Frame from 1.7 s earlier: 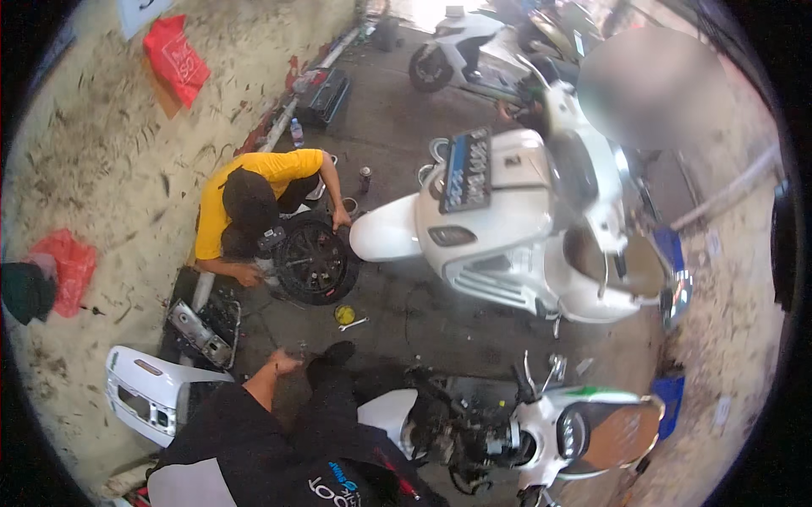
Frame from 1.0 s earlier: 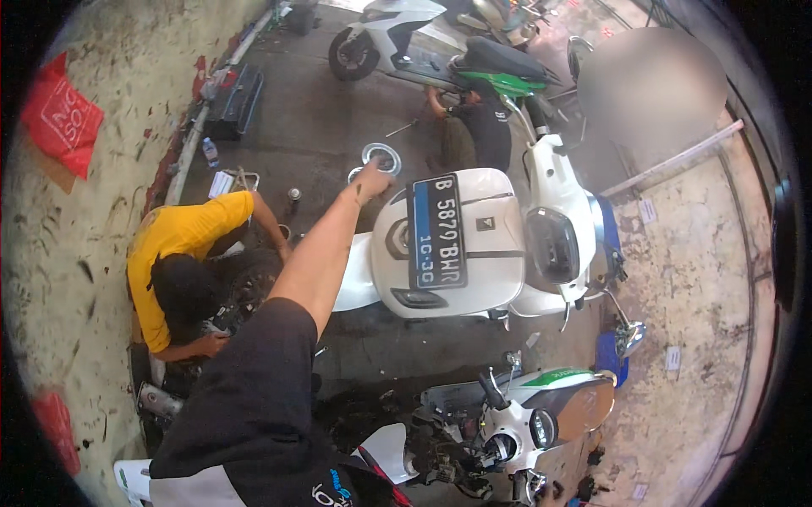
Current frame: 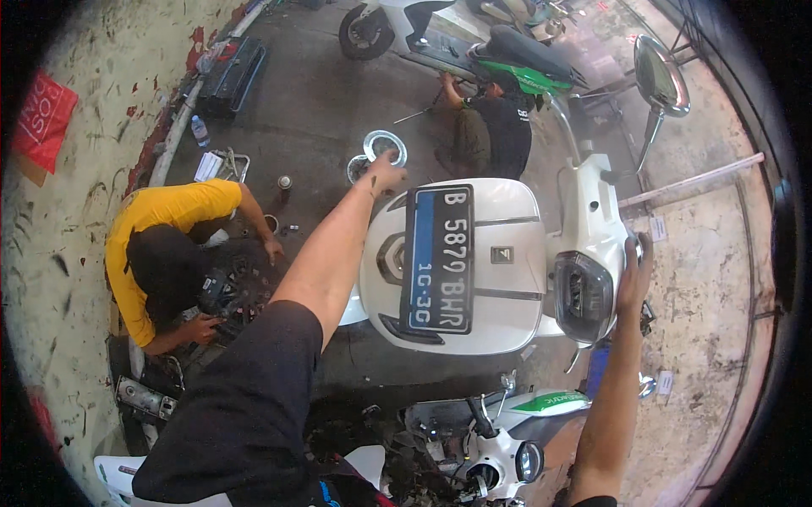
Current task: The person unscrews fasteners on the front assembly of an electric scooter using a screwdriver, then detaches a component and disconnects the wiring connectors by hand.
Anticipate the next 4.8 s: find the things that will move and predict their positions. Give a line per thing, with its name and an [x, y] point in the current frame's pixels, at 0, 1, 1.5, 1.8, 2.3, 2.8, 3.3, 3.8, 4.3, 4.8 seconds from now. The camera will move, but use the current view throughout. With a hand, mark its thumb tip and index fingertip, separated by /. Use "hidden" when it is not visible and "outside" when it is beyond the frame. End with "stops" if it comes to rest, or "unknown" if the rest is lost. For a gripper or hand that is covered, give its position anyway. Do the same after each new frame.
left hand: [408, 173]/[400, 149] [428, 174]/[412, 145] [429, 172]/[410, 143] [427, 175]/[413, 148] [425, 173]/[414, 151] [402, 152]/[385, 135] [265, 408]/[255, 387] [307, 364]/[299, 344] [444, 192]/[445, 197] [414, 141]/[403, 145]
right hand: [632, 238]/[644, 233] [631, 243]/[642, 241] [640, 240]/[643, 241] [640, 241]/[643, 241] [641, 240]/[644, 239] [627, 234]/[637, 234] [569, 334]/[586, 330] outside outside outside

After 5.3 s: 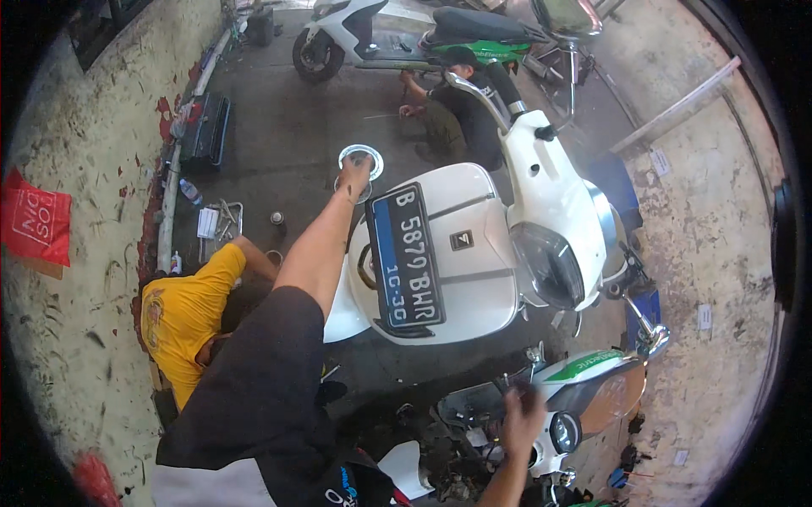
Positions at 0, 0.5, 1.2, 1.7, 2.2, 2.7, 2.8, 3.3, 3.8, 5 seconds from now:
long screwdriver with green and black handle: [392, 119] [392, 119] [392, 119] [392, 119] [680, 177] [677, 427] outside outside outside [516, 494]
left hand: [381, 153]/[364, 154] [397, 137]/[368, 130] [516, 141]/[507, 107] [594, 213]/[590, 182] [586, 205]/[581, 176] [631, 244]/[636, 216] [613, 420]/[624, 401] outside outside [513, 487]/[502, 477]
right hand: [512, 394]/[526, 383] [564, 217]/[598, 200] [560, 213]/[598, 204] [638, 189]/[647, 191] [687, 153]/[668, 158] unknown

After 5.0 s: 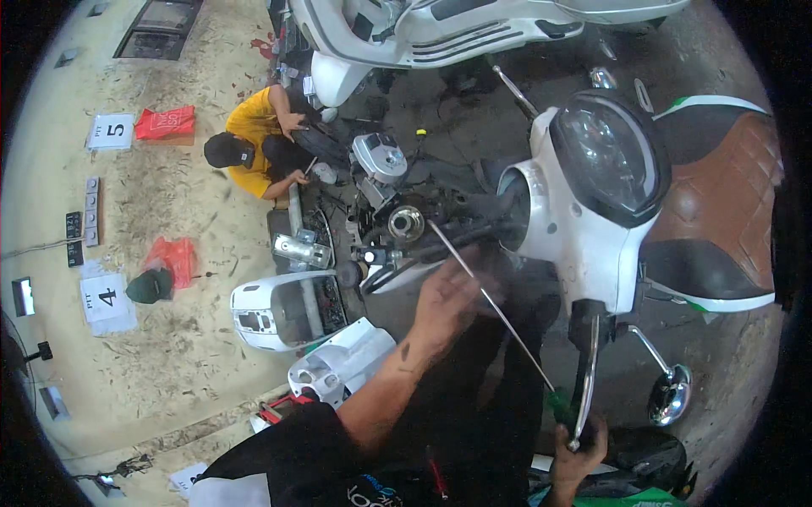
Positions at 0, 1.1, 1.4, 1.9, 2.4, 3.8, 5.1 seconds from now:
long screwdriver with green and black handle: [510, 327] [489, 296] [488, 291] [486, 296] [487, 296] [486, 306] [482, 305]
left hand: [475, 279]/[474, 251] [451, 251]/[449, 240] [447, 245]/[448, 233] [449, 246]/[455, 232] [453, 252]/[455, 236] [551, 364]/[546, 338] [546, 366]/[546, 341]
right hand: [555, 427]/[582, 412] [580, 387]/[575, 371] [582, 387]/[587, 380] [580, 399]/[589, 394] [576, 399]/[595, 388] [574, 399]/[570, 392] [569, 400]/[564, 401]

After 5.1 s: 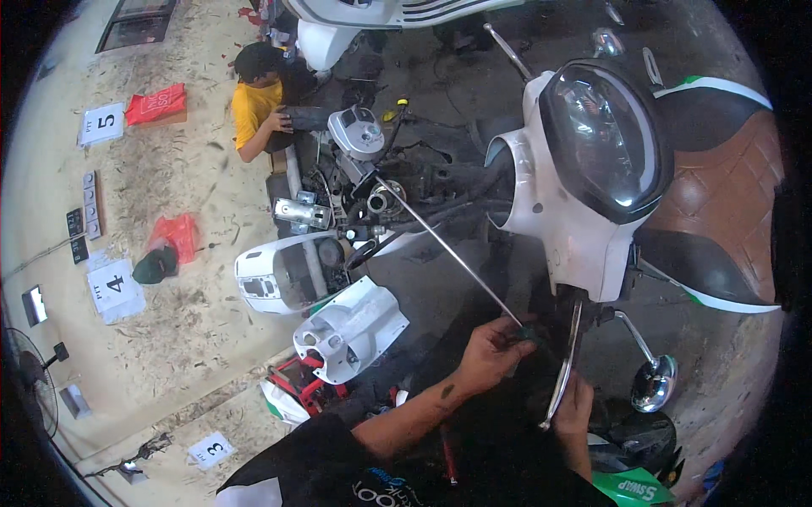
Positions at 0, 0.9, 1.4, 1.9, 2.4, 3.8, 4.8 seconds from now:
long screwdriver with green and black handle: [473, 275] [475, 279] [478, 275] [478, 276] [478, 277] [500, 268] [442, 312]
left hand: [533, 344]/[535, 318] [528, 343]/[531, 319] [534, 347]/[541, 313] [537, 342]/[537, 312] [541, 343]/[541, 316] [549, 340]/[554, 314] [472, 354]/[480, 339]
right hand: [556, 376]/[551, 377] [564, 373]/[556, 364] [569, 377]/[567, 369] [570, 375]/[568, 360] [573, 377]/[573, 364] [586, 371]/[589, 361] [624, 470]/[632, 446]

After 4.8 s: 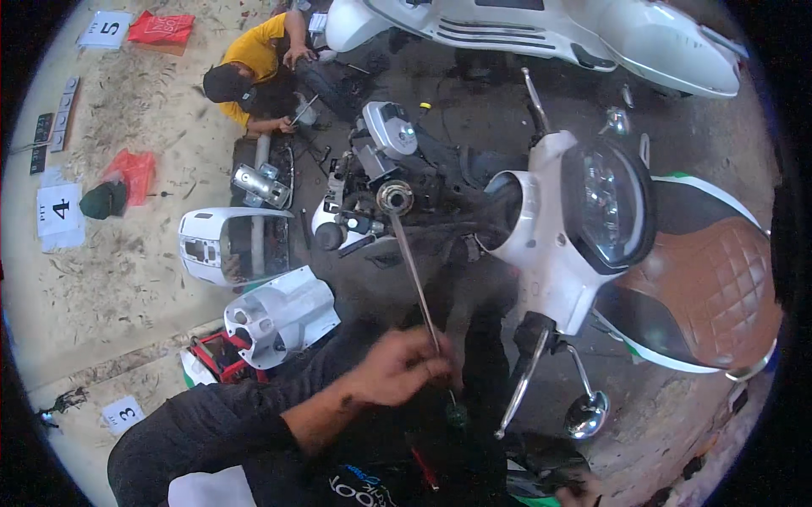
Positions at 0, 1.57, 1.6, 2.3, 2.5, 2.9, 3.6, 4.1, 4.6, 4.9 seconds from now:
long screwdriver with green and black handle: [428, 319] [483, 274] [483, 272] [485, 273] [487, 273] [485, 275] [482, 276] [478, 277] [484, 277] [476, 280]
left hand: [451, 362]/[459, 350] [476, 254]/[476, 238] [477, 256]/[477, 240] [479, 255]/[479, 240] [480, 257]/[479, 240] [478, 263]/[474, 241] [477, 260]/[470, 243] [474, 256]/[467, 240] [471, 255]/[461, 241] [465, 256]/[460, 244]
right hand: [559, 487]/[564, 468] [565, 374]/[583, 344] [565, 374]/[582, 346] [581, 359]/[585, 345] [581, 364]/[593, 346] [584, 362]/[591, 349] [579, 358]/[575, 358] [564, 380]/[573, 364] [575, 366]/[580, 350] [581, 361]/[573, 354]

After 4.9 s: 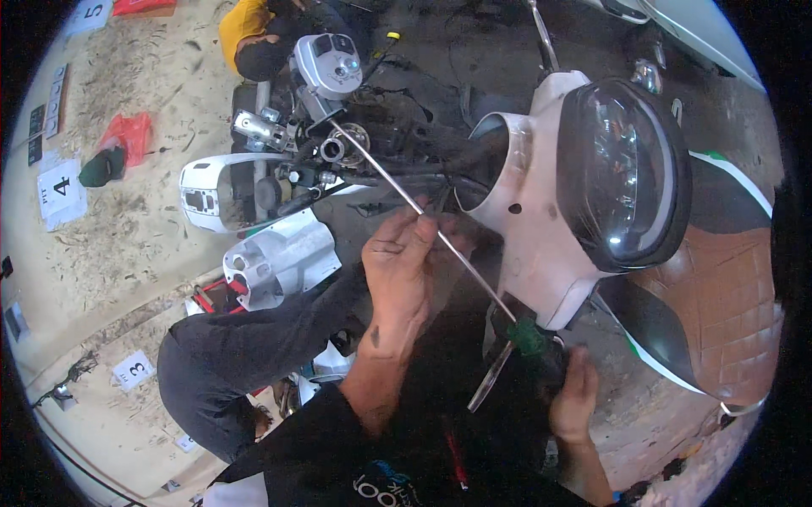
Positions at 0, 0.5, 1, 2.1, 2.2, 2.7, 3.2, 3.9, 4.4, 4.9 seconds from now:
long screwdriver with green and black handle: [448, 243] [449, 241] [447, 236] [455, 236] [448, 235] [444, 239] [671, 119] hidden hidden hidden
small metal lock bracket: hidden hidden hidden hidden hidden hidden [325, 88] [353, 91] [301, 129] [316, 149]
left hand: [429, 215]/[429, 199] [427, 213]/[430, 203] [409, 210]/[410, 219] [309, 50]/[328, 50] [302, 52]/[324, 49] [304, 54]/[327, 55] [341, 104]/[335, 54] [360, 104]/[334, 65] [296, 145]/[283, 124] [345, 64]/[359, 53]
right hand: [567, 357]/[562, 344] [542, 365]/[564, 340] [545, 353]/[547, 342] [534, 344]/[544, 324] [543, 336]/[548, 319] [514, 347]/[544, 324] [711, 308]/[716, 291] unknown

